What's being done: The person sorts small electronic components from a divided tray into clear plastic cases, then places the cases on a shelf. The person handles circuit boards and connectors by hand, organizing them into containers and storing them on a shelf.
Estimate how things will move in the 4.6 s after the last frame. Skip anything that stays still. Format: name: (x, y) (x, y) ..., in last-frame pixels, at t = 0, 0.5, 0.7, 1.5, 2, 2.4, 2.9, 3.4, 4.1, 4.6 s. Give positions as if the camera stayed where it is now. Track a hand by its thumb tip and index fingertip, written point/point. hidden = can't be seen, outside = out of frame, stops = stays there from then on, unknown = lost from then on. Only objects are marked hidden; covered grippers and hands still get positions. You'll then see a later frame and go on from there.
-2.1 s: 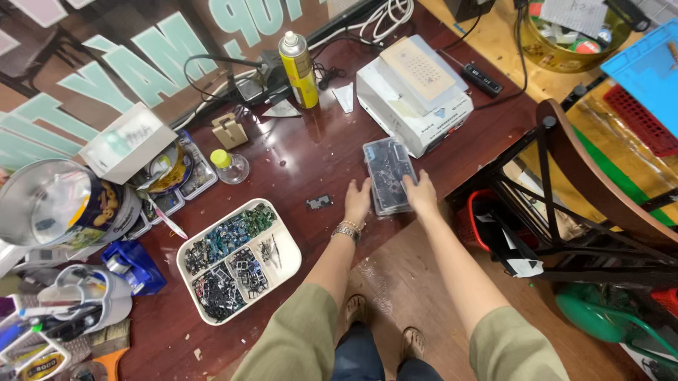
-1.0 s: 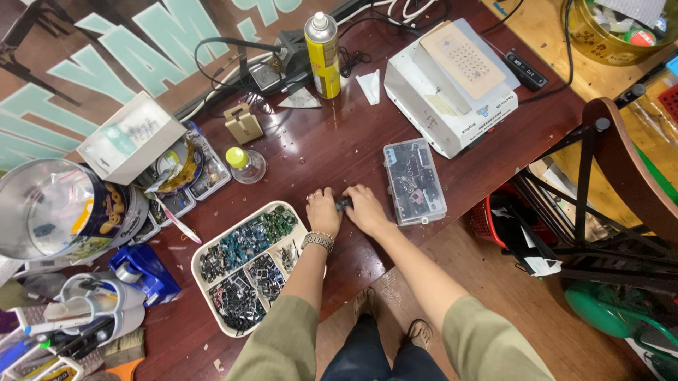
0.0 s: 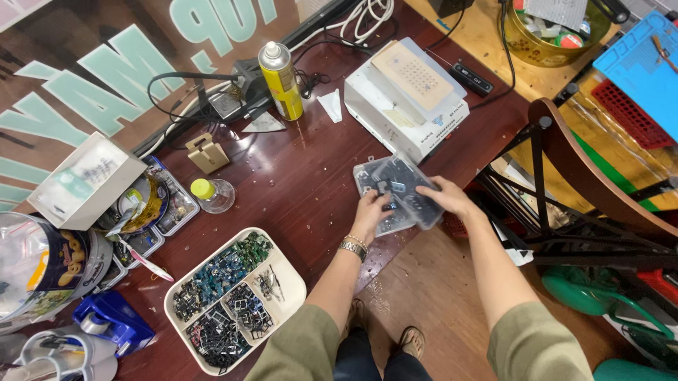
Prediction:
clear plastic case of dark components: (408, 190) (383, 194) (380, 197) (428, 214) (634, 302) outside outside outside outside outside
clear plastic case of small parts: (379, 198) (390, 205) (390, 211) (452, 262) outside outside outside outside outside outside
small black circuit board: (370, 194) (353, 189) (356, 194) (399, 201) (601, 265) outside outside outside outside hidden
left hand: (387, 195)/(389, 193) (359, 196)/(360, 195) (362, 200)/(364, 199) (400, 210)/(402, 210) (607, 280)/(607, 279) outside outside outside outside unknown
right hand: (420, 190)/(428, 181) (397, 194)/(402, 195) (391, 198)/(397, 196) (443, 224)/(439, 217) (655, 323)/(630, 305) outside outside outside outside unknown

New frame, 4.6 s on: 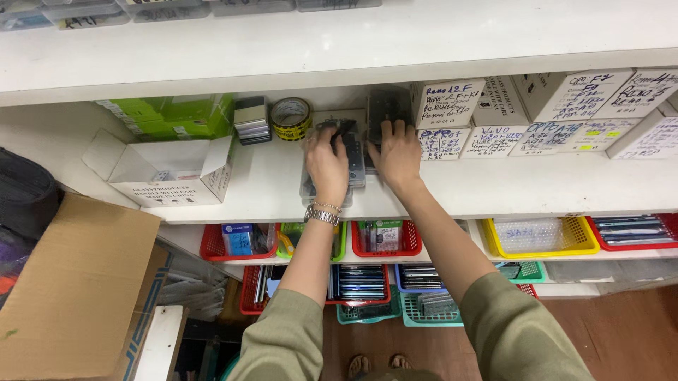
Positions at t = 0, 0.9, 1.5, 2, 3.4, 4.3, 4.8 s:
clear plastic case of dark components: (343, 151) (338, 140) (327, 143) (366, 124) (359, 99) hidden hidden
clear plastic case of small parts: (320, 177) (320, 177) (330, 175) (367, 152) (362, 127) hidden hidden
left hand: (338, 137)/(334, 131) (331, 155)/(304, 142) (312, 157)/(296, 154) (341, 127)/(327, 121) (261, 285)/(263, 280) outside outside
right hand: (370, 145)/(386, 128) (372, 152)/(379, 125) (340, 169)/(349, 170) (379, 138)/(378, 151) (276, 266)/(274, 260) outside outside

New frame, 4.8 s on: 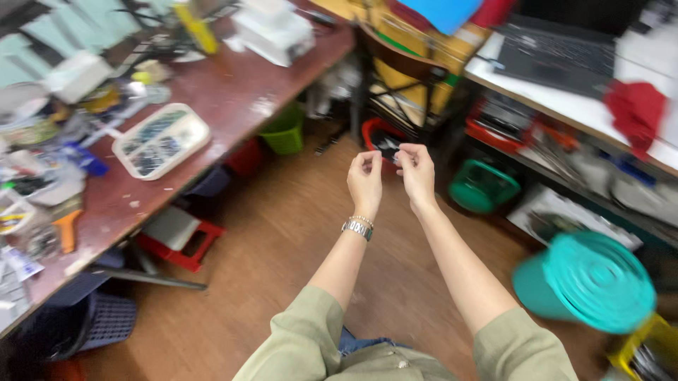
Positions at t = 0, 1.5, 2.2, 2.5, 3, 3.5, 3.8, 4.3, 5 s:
white divided tray of components: (161, 141) (166, 161) (171, 146) (199, 113) (309, 82) (479, 126) (590, 175) outside outside
left hand: (379, 151)/(378, 153) (149, 191)/(137, 205) (152, 182)/(157, 189) (167, 130)/(170, 137) (287, 79)/(287, 78) (442, 101)/(443, 100) (546, 133)/(542, 135) outside outside
right hand: (400, 151)/(401, 146) (201, 138)/(214, 128) (218, 134)/(229, 129) (256, 114)/(270, 111) (366, 105)/(383, 106) (520, 165)/(533, 173) (621, 229)/(624, 234) outside outside

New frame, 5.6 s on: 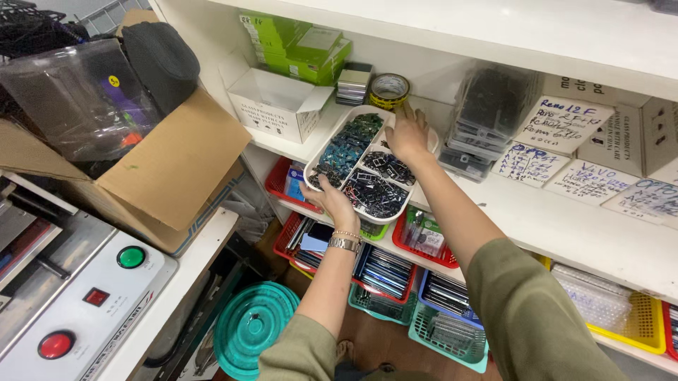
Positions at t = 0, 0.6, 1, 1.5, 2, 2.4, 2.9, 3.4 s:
white divided tray of components: (370, 163) (376, 148) (376, 139) (385, 122) (397, 109) (397, 107) (410, 104) (398, 109)
yellow tape roll: (389, 91) (376, 59) (354, 63) (354, 63) (376, 62) (359, 54) (373, 62) (373, 62)
left hand: (321, 178)/(304, 185) (315, 158)/(313, 141) (320, 145)/(319, 131) (345, 106)/(341, 91) (374, 81)/(378, 71) (364, 74)/(365, 59) (375, 110)/(373, 93) (399, 151)/(397, 133)
right hand: (389, 133)/(399, 110) (384, 79)/(377, 69) (354, 133)/(358, 109) (369, 173)/(361, 143) (384, 157)/(382, 148) (389, 156)/(385, 146) (395, 151)/(393, 134) (413, 168)/(417, 147)

